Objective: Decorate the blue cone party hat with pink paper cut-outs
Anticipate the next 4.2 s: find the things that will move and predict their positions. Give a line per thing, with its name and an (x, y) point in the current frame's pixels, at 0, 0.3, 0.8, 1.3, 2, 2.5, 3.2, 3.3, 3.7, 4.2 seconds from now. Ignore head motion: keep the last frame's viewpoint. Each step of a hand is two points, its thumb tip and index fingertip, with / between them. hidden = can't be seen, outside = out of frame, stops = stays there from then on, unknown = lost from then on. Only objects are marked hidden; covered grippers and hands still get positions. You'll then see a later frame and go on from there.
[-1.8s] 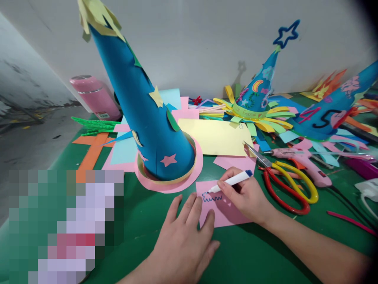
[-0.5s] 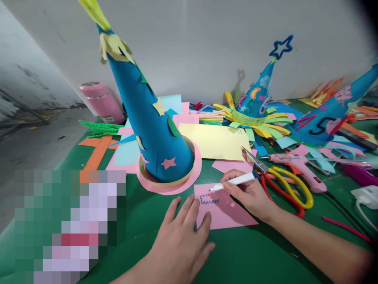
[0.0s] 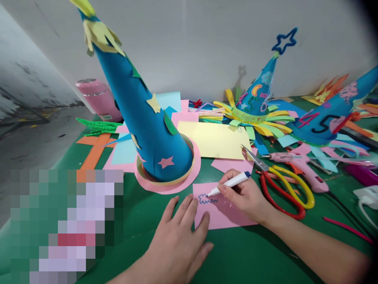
white marker with blue end: (230, 184) (229, 184) (228, 185) (230, 183) (231, 183) (232, 183) (234, 182) (237, 178) (239, 185) (237, 186)
right hand: (219, 186)/(222, 188) (218, 188)/(221, 188) (218, 188)/(221, 189) (219, 185)/(222, 186) (219, 185)/(224, 188) (220, 183)/(225, 186) (223, 181)/(228, 185) (229, 175)/(232, 181) (231, 183)/(229, 186) (226, 186)/(230, 191)

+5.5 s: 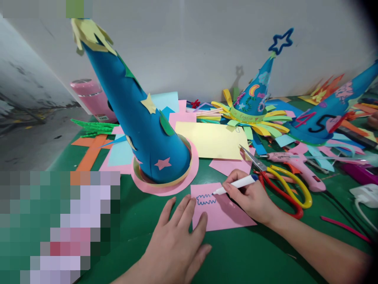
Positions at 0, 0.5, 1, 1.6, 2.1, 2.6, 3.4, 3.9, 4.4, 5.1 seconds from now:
white marker with blue end: (236, 185) (235, 186) (236, 186) (237, 186) (237, 187) (237, 186) (237, 187) (243, 177) (241, 188) (239, 189)
right hand: (224, 184)/(228, 190) (223, 186)/(229, 191) (223, 185)/(229, 190) (224, 185)/(230, 191) (224, 186)/(230, 192) (225, 185)/(231, 191) (225, 186)/(230, 192) (235, 177)/(232, 177) (230, 186)/(235, 191) (228, 189)/(233, 193)

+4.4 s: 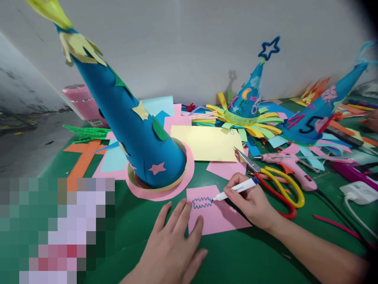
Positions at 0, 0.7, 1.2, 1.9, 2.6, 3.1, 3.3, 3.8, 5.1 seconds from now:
white marker with blue end: (236, 190) (234, 191) (235, 191) (243, 179) (238, 184) (222, 192) (225, 190) (223, 187) (218, 193)
right hand: (225, 189)/(230, 194) (223, 192)/(228, 196) (224, 191)/(229, 196) (238, 177)/(235, 177) (231, 183)/(226, 183) (212, 191)/(210, 192) (217, 188)/(214, 192) (216, 183)/(215, 188) (207, 194)/(209, 199)

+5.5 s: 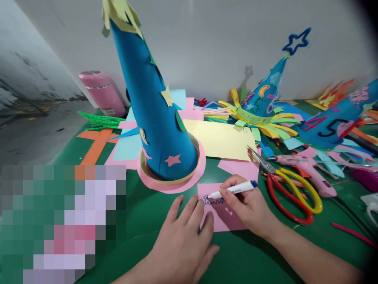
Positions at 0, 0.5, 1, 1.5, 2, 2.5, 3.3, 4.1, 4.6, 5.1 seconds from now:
white marker with blue end: (233, 190) (233, 190) (232, 190) (233, 191) (240, 187) (235, 193) (235, 193) (242, 190) (244, 182) (260, 197)
left hand: (216, 244)/(213, 217) (216, 245)/(214, 217) (216, 245)/(214, 217) (216, 244)/(214, 217) (218, 245)/(213, 217) (219, 245)/(214, 217) (218, 244)/(214, 216) (214, 242)/(213, 217) (220, 252)/(222, 224) (225, 269)/(228, 232)
right hand: (222, 192)/(222, 194) (222, 192)/(223, 194) (222, 193)/(222, 195) (221, 192)/(222, 194) (231, 186)/(228, 185) (222, 195)/(223, 198) (221, 195)/(222, 199) (229, 188)/(231, 191) (235, 176)/(236, 183) (264, 185)/(261, 193)

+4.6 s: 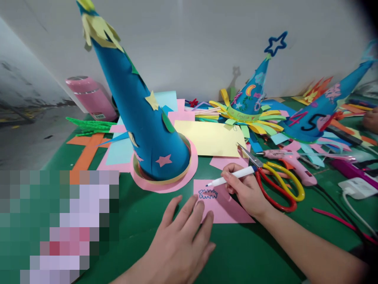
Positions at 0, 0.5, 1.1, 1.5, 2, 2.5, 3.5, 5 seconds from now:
white marker with blue end: (232, 177) (245, 190) (240, 178) (226, 182) (225, 184) stops
left hand: (211, 243)/(213, 218) (217, 258)/(219, 225) (217, 263)/(218, 227) (219, 260)/(214, 226) (222, 257)/(213, 224) (219, 259)/(214, 226) stops
right hand: (224, 173)/(225, 178) (248, 178)/(246, 186) (233, 173)/(229, 172) (218, 183)/(215, 187) (215, 185)/(216, 189) stops

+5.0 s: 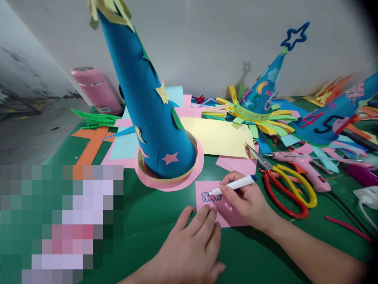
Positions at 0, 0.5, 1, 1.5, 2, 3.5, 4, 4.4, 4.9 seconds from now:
white marker with blue end: (233, 186) (232, 187) (232, 187) (232, 186) (232, 186) (233, 187) (240, 180) (240, 185) (238, 186)
right hand: (222, 187)/(223, 190) (220, 190)/(221, 191) (220, 189)/(222, 191) (220, 189)/(221, 191) (220, 189)/(222, 192) (220, 190)/(222, 192) (230, 180)/(231, 184) (228, 185)/(229, 188) (224, 187)/(227, 191)

